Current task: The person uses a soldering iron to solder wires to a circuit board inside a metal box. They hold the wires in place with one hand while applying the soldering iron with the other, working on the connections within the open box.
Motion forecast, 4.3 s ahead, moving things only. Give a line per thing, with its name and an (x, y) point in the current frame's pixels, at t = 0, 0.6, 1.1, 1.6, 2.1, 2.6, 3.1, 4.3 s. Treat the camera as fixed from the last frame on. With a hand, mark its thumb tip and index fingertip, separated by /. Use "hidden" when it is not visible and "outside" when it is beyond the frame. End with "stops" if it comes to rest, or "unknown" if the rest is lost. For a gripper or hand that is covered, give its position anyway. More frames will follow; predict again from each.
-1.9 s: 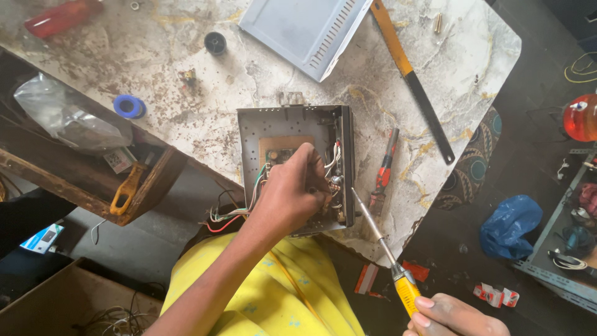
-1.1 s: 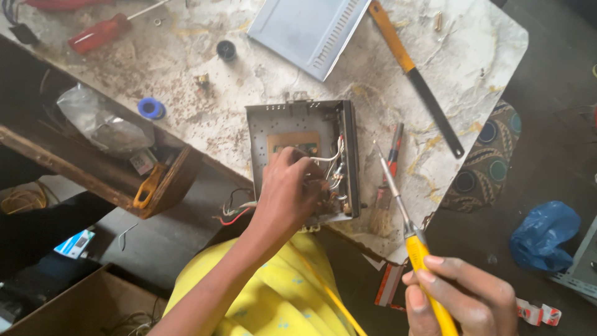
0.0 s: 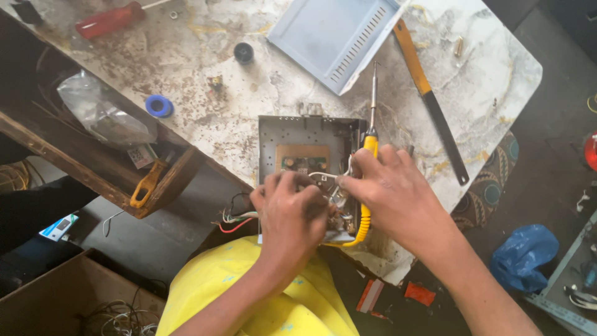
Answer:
yellow soldering iron: (370, 146) (359, 143) (361, 155) (365, 159) (370, 159) (372, 157) (398, 170) (401, 166)
left hand: (328, 205)/(322, 201) (330, 208)/(326, 200) (330, 215)/(328, 205) (329, 216)/(321, 207) (326, 219)/(320, 211) (324, 219)/(323, 207) (332, 224)/(338, 213) (342, 220)/(342, 217)
right hand: (364, 192)/(345, 182) (357, 194)/(345, 183) (359, 205)/(351, 200) (361, 209)/(352, 197) (365, 207)/(345, 194) (340, 205)/(340, 194) (353, 201)/(357, 193) (354, 203)/(361, 189)

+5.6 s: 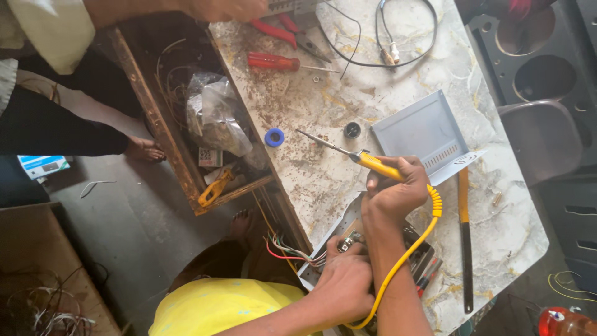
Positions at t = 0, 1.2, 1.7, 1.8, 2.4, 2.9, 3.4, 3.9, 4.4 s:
yellow soldering iron: (368, 161) (369, 161) (366, 159) (364, 158) (457, 265) outside (495, 328) (492, 335) outside
left hand: (380, 293)/(373, 281) (378, 292)/(373, 280) (383, 290)/(374, 278) (383, 290)/(374, 277) (372, 300)/(372, 291) (359, 304)/(366, 301) (363, 311)/(362, 303) (361, 315)/(365, 305) (348, 312)/(358, 307)
right hand: (408, 162)/(395, 164) (407, 160)/(394, 164) (401, 159)/(388, 161) (401, 159)/(386, 159) (479, 265)/(474, 272) outside outside outside outside

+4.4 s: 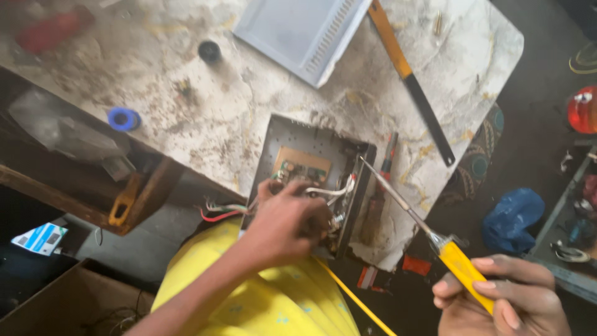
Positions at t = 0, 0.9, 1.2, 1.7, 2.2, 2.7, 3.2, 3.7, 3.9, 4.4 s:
yellow soldering iron: (450, 253) (434, 279) (432, 297) (419, 297) (417, 294) (418, 296) (419, 295) (416, 294) (417, 294) (422, 291)
left hand: (312, 239)/(320, 230) (322, 240)/(324, 233) (320, 239)/(324, 234) (317, 235)/(323, 236) (319, 236)/(322, 235) (318, 237)/(323, 235) (322, 242)/(324, 236) stops
right hand: (511, 295)/(487, 283) (481, 324)/(464, 312) (472, 321)/(475, 317) (468, 331)/(455, 322) (469, 327)/(455, 322) (468, 329)/(452, 322) (469, 331)/(454, 323) (467, 327)/(450, 321) (469, 327)/(451, 318) (474, 321)/(460, 314)

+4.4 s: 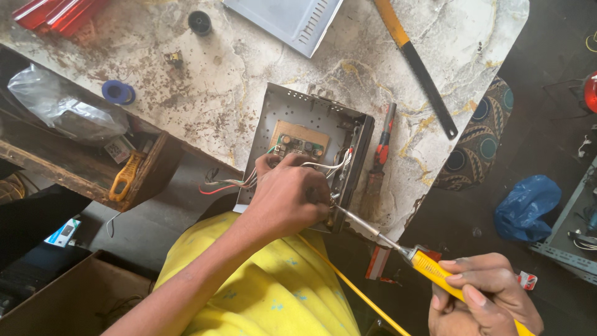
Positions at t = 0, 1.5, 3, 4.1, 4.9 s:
yellow soldering iron: (422, 262) (423, 260) (472, 241) (413, 205) (364, 152)
left hand: (322, 214)/(321, 207) (321, 215)/(322, 207) (320, 213)/(322, 206) (314, 204)/(320, 204) (312, 204)/(317, 194)
right hand: (475, 289)/(461, 283) (477, 287)/(460, 284) (516, 287)/(496, 281) (393, 239)/(397, 226) (350, 210)/(341, 194)

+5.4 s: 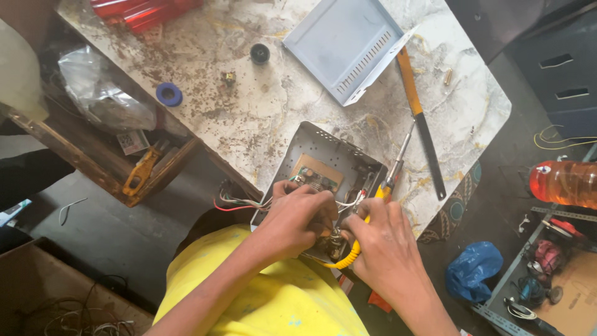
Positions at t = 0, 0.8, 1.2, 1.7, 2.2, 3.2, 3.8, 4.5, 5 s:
yellow soldering iron: (382, 193) (383, 194) (403, 230) (400, 218) (396, 207) (396, 204) (394, 206) (396, 157) (308, 87)
left hand: (315, 230)/(330, 219) (313, 227)/(325, 214) (309, 231)/(313, 225) (326, 227)/(325, 221) (322, 238)/(328, 229) (327, 231)/(327, 227) (326, 232)/(326, 230) (332, 235)/(332, 229) (339, 223)/(340, 210)
right hand: (350, 237)/(350, 226) (343, 236)/(343, 226) (345, 245)/(353, 236) (348, 236)/(353, 225) (350, 234)/(350, 220) (349, 228)/(353, 221) (346, 229)/(352, 220) (471, 185)/(430, 183) (357, 65)/(340, 80)

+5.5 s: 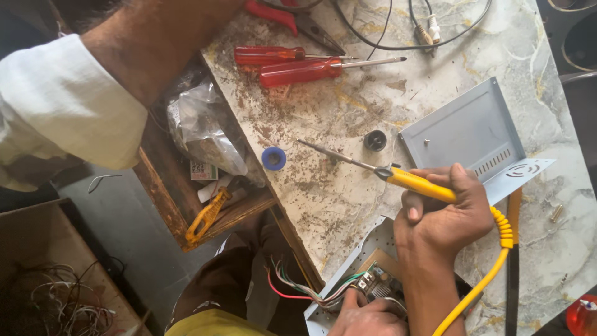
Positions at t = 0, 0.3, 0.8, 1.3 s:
yellow soldering iron: (399, 177) (400, 178) (397, 177) (413, 185)
right hand: (466, 172)/(442, 182) (464, 172)/(443, 179) (460, 172)/(445, 175) (483, 196)/(462, 199)

